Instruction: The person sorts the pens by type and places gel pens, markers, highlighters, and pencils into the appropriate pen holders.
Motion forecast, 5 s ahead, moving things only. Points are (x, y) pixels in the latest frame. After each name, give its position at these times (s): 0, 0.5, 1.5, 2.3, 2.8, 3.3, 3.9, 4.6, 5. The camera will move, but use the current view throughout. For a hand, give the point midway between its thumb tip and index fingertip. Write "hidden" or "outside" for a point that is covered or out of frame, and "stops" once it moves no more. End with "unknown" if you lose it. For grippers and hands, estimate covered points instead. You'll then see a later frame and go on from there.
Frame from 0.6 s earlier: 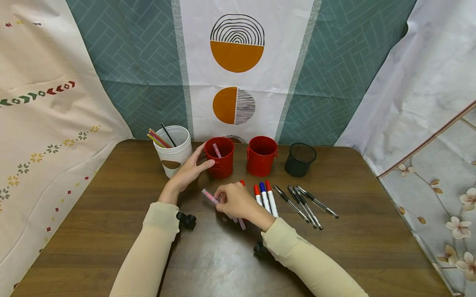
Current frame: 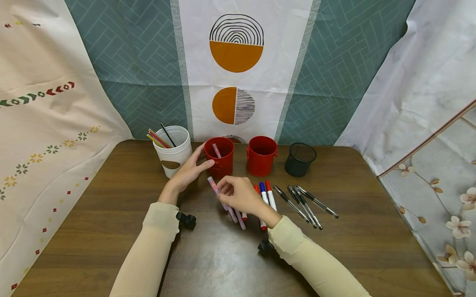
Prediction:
pink highlighter: (218, 193) (226, 185) (239, 167) (242, 154) (237, 143) (234, 135) (231, 128) (222, 130) (220, 135)
right hand: (215, 194) (222, 184) (237, 166) (239, 154) (235, 143) (232, 135) (229, 128) (220, 129) (218, 134)

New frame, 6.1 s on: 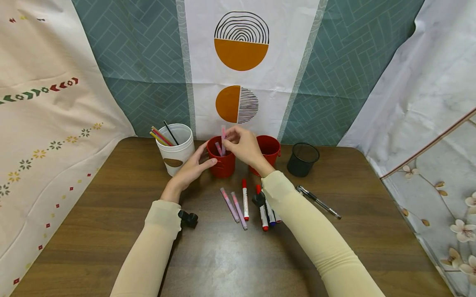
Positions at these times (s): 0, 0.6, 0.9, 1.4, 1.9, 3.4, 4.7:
right hand: (222, 139) (228, 140) (234, 146) (236, 159) (234, 175) (226, 202) (224, 206)

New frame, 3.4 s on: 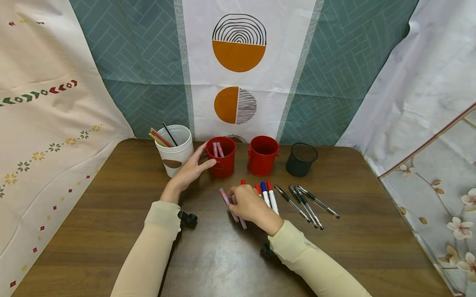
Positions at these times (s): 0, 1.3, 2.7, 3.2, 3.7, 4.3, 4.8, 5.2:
pink highlighter: (228, 204) (224, 204) (236, 168) (239, 154) (241, 142) (240, 132) (235, 127) (230, 128)
right hand: (225, 202) (223, 206) (234, 171) (237, 156) (238, 144) (237, 132) (233, 129) (228, 129)

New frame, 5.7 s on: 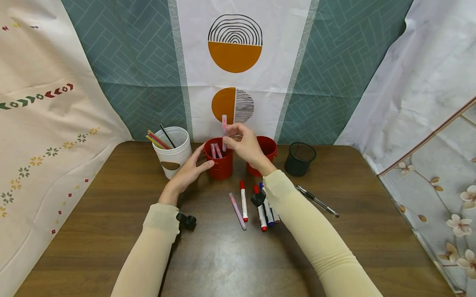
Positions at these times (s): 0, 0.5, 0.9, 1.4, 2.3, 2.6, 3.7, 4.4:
pink highlighter: (225, 133) (224, 135) (224, 139) (219, 151) stops
right hand: (222, 135) (222, 136) (222, 138) (225, 140) (239, 163) (239, 176) (231, 196) (231, 202)

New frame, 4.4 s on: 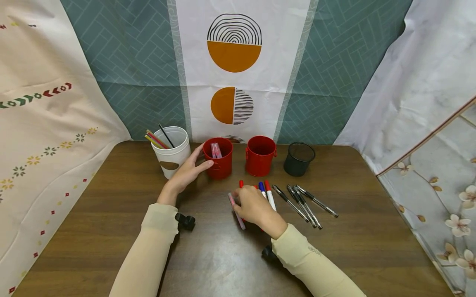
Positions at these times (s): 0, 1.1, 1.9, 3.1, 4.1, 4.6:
pink highlighter: (237, 211) (230, 207) (232, 194) (239, 172) (240, 159) (239, 145)
right hand: (230, 202) (226, 207) (228, 192) (235, 169) (237, 157) (237, 141)

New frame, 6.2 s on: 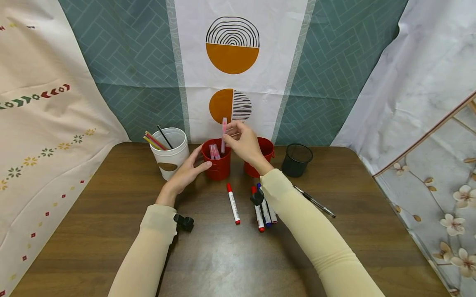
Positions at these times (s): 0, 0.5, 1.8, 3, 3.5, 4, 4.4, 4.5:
pink highlighter: (224, 135) (222, 139) (216, 151) stops
left hand: (205, 153) (206, 152) (206, 153) (204, 149) (205, 145) (206, 143) stops
right hand: (222, 132) (220, 136) (222, 136) (257, 145) (273, 154) (281, 160) (273, 169) (272, 170)

